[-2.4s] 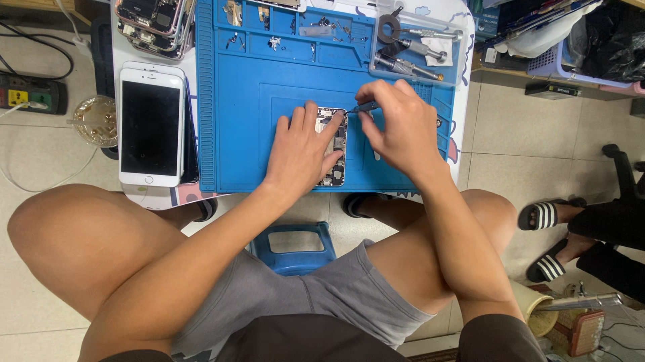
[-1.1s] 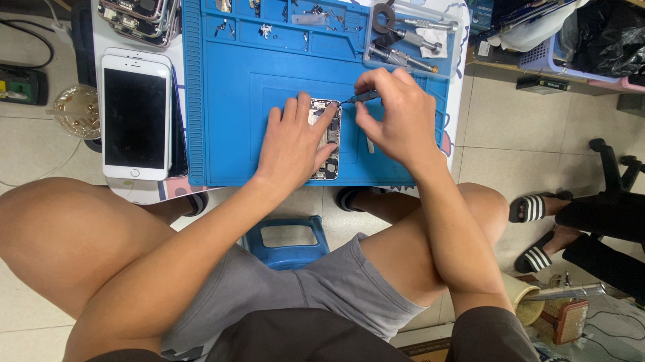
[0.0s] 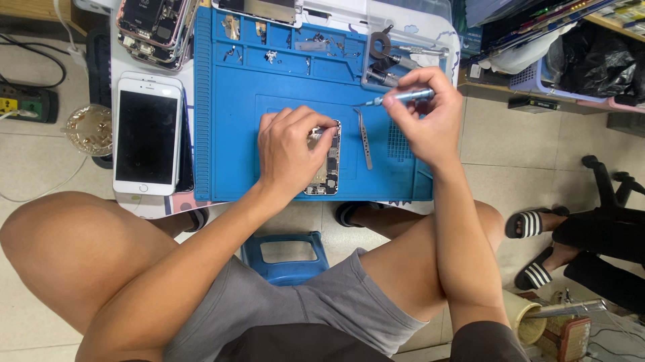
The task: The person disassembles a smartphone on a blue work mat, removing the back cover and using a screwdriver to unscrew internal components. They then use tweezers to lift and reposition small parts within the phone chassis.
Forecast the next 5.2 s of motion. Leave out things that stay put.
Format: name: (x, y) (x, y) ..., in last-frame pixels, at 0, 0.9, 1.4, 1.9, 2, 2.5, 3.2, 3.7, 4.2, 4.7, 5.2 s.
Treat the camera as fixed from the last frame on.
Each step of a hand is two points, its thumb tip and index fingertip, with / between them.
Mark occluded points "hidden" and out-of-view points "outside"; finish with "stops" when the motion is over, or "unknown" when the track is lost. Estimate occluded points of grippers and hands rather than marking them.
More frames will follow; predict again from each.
light blue precision screwdriver: (401, 98) (409, 71) stops
curved metal tweezers: (365, 141) (365, 141) (367, 125) (404, 161) (406, 157) (398, 129) (406, 138) (403, 147) (406, 156) (402, 155) (381, 143)
left hand: (333, 128)/(333, 129) (335, 135)/(336, 134) (341, 139)/(341, 136) (341, 138)/(344, 136) (340, 137)/(341, 136) (332, 125)/(333, 122) (336, 125)/(335, 121) (337, 130)/(336, 123) (338, 134)/(337, 129) (334, 133)/(332, 127) (331, 127)/(329, 118)
right hand: (387, 96)/(400, 86) (404, 71)/(400, 66) (360, 129)/(368, 123) (388, 137)/(383, 129) (398, 130)/(382, 117) (364, 123)/(353, 119) (364, 127)/(360, 125) (362, 133)/(356, 132) (365, 138)/(358, 142) (361, 137)/(356, 140) (349, 129)/(345, 131)

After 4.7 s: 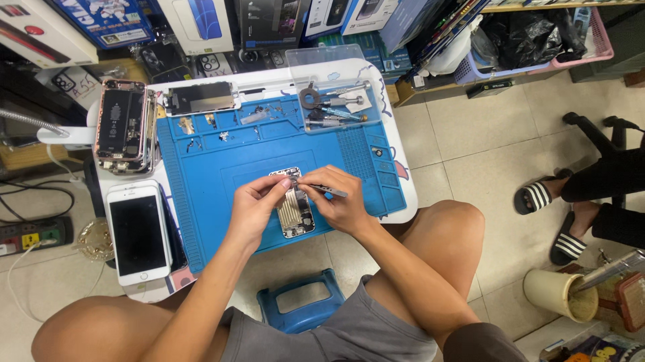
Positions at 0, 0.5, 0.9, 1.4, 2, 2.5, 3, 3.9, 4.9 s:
curved metal tweezers: (322, 189) (311, 184) (329, 141) (320, 140) (319, 139) (322, 139) (338, 152) (319, 189) (315, 191)
left hand: (289, 182)/(288, 177) (284, 179)/(282, 171) (286, 197)/(283, 179) (290, 207)/(283, 183) (291, 206)/(283, 182) (292, 206)/(284, 182) (295, 209)/(285, 184) (304, 204)/(285, 177) (305, 204)/(288, 174)
right hand: (300, 181)/(297, 185) (290, 178)/(289, 180) (315, 136)/(308, 137) (308, 137)/(303, 138) (306, 137)/(305, 139) (307, 136)/(305, 138) (325, 149)/(322, 148) (316, 176)/(308, 169) (320, 181)/(313, 175)

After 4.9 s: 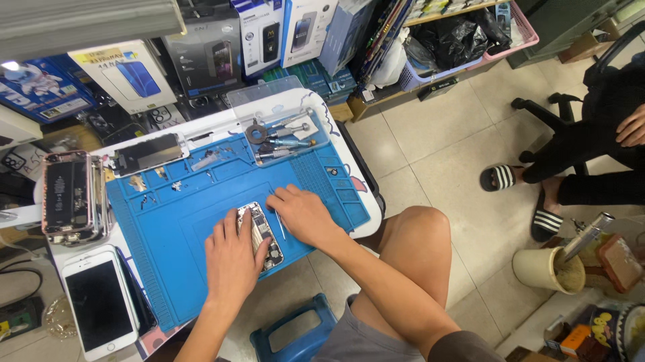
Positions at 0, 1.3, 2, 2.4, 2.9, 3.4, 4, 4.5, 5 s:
light blue precision screwdriver: (287, 143) (287, 143) (287, 143) (295, 137) (296, 171) (285, 173) (252, 193) stops
left hand: (269, 237)/(246, 211) (268, 243)/(259, 248) (264, 252)/(261, 248) (264, 250)/(262, 248) (273, 246)/(262, 227) stops
right hand: (281, 211)/(272, 207) (269, 207)/(261, 197) (293, 135)/(295, 137) (295, 141)/(296, 136) (287, 172)/(289, 172) (275, 174)/(278, 174) (241, 196)/(245, 193) stops

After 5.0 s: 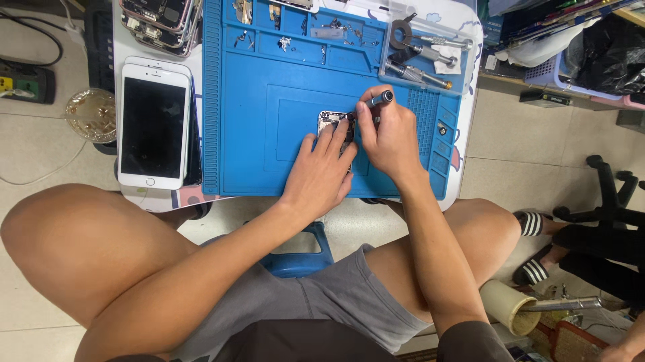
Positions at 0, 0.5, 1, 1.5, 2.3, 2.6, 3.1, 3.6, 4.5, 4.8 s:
light blue precision screwdriver: (371, 104) (383, 100) (401, 103) (400, 103) (468, 67) (431, 67) (426, 63) (426, 106) (416, 104) (414, 104)
left hand: (350, 173)/(353, 145) (349, 175)/(353, 147) (358, 122)/(361, 114) (359, 123)/(364, 119) (357, 123)/(357, 122) (354, 124)/(355, 125) (354, 127)/(356, 127) (362, 130)/(364, 131) stops
right hand: (362, 104)/(364, 103) (373, 98)/(372, 98) (412, 93)/(402, 94) (408, 97)/(399, 97) (458, 61)/(464, 57) (425, 68)/(430, 56) (427, 70)/(429, 60) (419, 114)/(426, 113) (405, 123)/(414, 122) (400, 123)/(410, 121)

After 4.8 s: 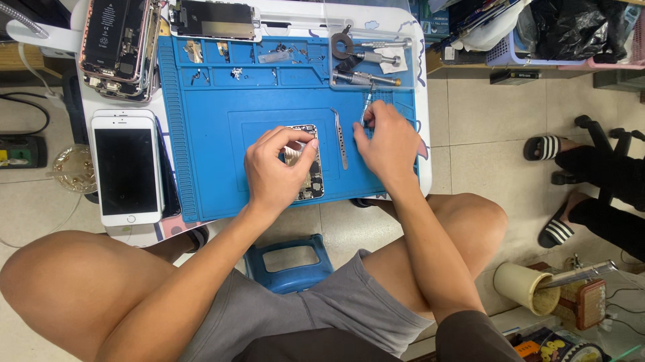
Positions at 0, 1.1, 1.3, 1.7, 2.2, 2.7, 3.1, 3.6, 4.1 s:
light blue precision screwdriver: (367, 107) (377, 96) stops
curved metal tweezers: (341, 141) (341, 141) (341, 141) (341, 141) (337, 135) (325, 124) (325, 108) (321, 109) (318, 110)
left hand: (312, 140)/(314, 141) (313, 143)/(314, 142) (313, 143)/(314, 143) (307, 134)/(307, 135) (303, 126)/(303, 125) (300, 124)/(301, 124) (305, 140)/(308, 140) (307, 153)/(310, 152) (307, 155)/(309, 155)
right hand: (358, 126)/(367, 123) (374, 108)/(379, 105) (373, 105)/(380, 100) (362, 108)/(374, 106) (340, 129)/(335, 124) (330, 133)/(336, 130) (328, 110)/(333, 104) (327, 105)/(330, 102) (325, 106)/(326, 103)

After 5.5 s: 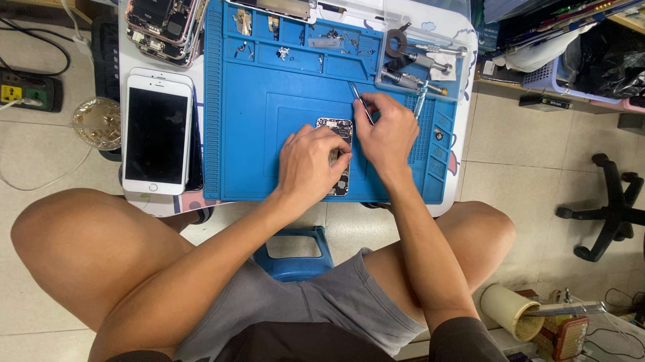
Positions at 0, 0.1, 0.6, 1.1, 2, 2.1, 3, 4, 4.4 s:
curved metal tweezers: (364, 107) (364, 106) (369, 106) (363, 107) (366, 105) (365, 104) (375, 102) stops
right hand: (359, 102)/(360, 98) (359, 102)/(361, 98) (363, 99)/(364, 95) (359, 101)/(361, 97) (360, 98)/(362, 92) (360, 98)/(361, 92) (365, 95)/(365, 90) (366, 90)/(368, 84) (368, 91)/(371, 83)

